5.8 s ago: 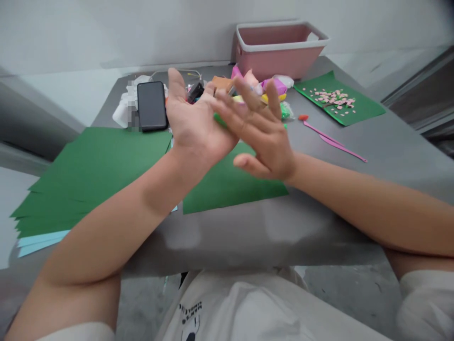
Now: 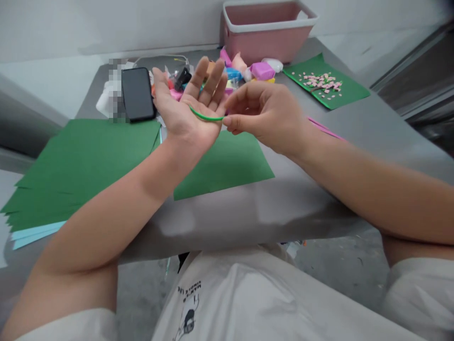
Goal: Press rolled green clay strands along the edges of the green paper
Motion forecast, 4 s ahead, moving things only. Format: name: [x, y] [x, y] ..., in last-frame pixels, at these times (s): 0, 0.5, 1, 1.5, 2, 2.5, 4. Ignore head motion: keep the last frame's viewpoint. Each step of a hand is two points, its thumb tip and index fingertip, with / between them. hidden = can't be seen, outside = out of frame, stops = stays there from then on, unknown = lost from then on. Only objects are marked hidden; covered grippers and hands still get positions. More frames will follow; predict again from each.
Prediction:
green clay strand: [206, 118] [231, 161] [245, 177] stops
left hand: [161, 66]/[207, 54] [239, 169]/[231, 157] [230, 174]/[243, 175] [232, 179]/[244, 177] [228, 173]/[235, 174] [229, 176]/[236, 181] [223, 180]/[233, 175]
right hand: [207, 125]/[229, 112] [243, 167]/[245, 169] [261, 175]/[254, 180] [265, 176]/[260, 179] [276, 172]/[261, 176] [281, 177]/[260, 180] [260, 189]/[244, 179]

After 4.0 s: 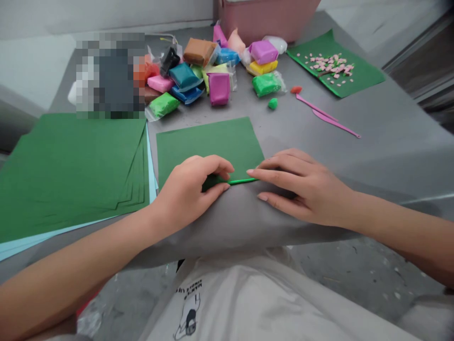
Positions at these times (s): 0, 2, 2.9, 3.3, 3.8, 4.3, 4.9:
green clay strand: [245, 180] [252, 153] stops
small green paper sheet: [211, 153] [217, 157] [218, 172] [215, 179] stops
pink plastic clay knife: [336, 124] [330, 124] [272, 122] [276, 126] [268, 130] [264, 132] [265, 130]
left hand: [219, 182]/[230, 176] [194, 139]/[180, 138] [240, 178]/[235, 137] [247, 189]/[234, 144] [246, 194]/[238, 145] stops
right hand: [260, 192]/[243, 181] [326, 130]/[335, 132] [269, 121]/[272, 126] [270, 130]/[264, 134] [271, 138]/[257, 141] [273, 137]/[256, 143] [275, 133]/[257, 140]

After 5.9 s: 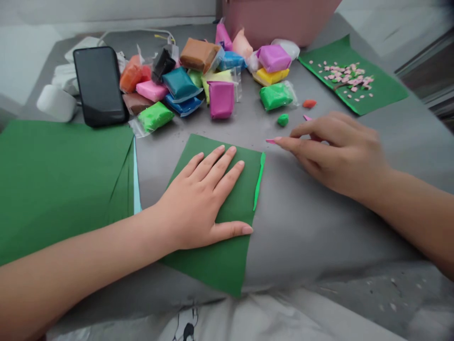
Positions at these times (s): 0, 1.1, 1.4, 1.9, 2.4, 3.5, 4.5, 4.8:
pink plastic clay knife: [279, 142] [278, 157] [276, 163] [284, 157] [279, 163] [271, 159] [273, 162] [269, 158]
right hand: [288, 141]/[274, 145] [283, 153]/[264, 158] [282, 159]/[258, 165] [281, 156]/[265, 155] [286, 162]/[273, 168] [279, 164]/[260, 163] [285, 164]/[265, 166] [281, 159]/[258, 161]

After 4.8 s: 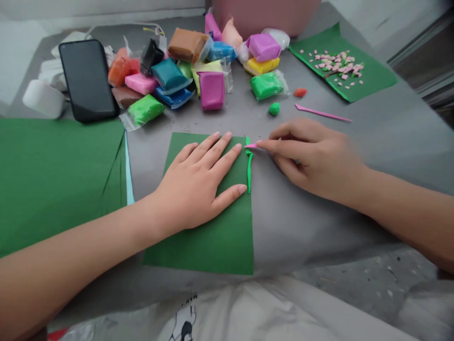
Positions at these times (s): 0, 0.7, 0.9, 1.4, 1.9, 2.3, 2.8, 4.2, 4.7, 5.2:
pink plastic clay knife: [261, 147] [263, 151] [265, 150] [265, 146] [265, 150] [261, 155] [261, 158] [262, 175] [261, 182] [263, 186]
right hand: [273, 147]/[251, 151] [273, 151]/[252, 158] [279, 150]/[255, 160] [274, 149]/[253, 150] [273, 155]/[255, 157] [268, 163]/[250, 161] [272, 164]/[253, 162] [278, 181]/[255, 183] [278, 189]/[251, 190] [280, 193]/[252, 196]

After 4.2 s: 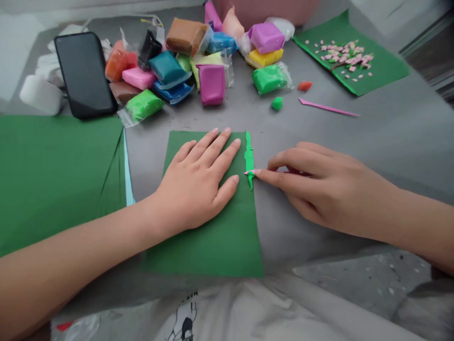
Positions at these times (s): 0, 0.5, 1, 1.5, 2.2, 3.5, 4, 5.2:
pink plastic clay knife: [262, 173] [261, 180] [263, 184] [272, 190] [273, 204] [260, 152] [259, 157] [259, 172]
right hand: [278, 179]/[255, 181] [278, 187]/[251, 188] [280, 191]/[251, 195] [278, 197]/[255, 202] [284, 203]/[264, 216] [268, 154]/[251, 156] [271, 158]/[253, 161] [272, 178]/[260, 179]

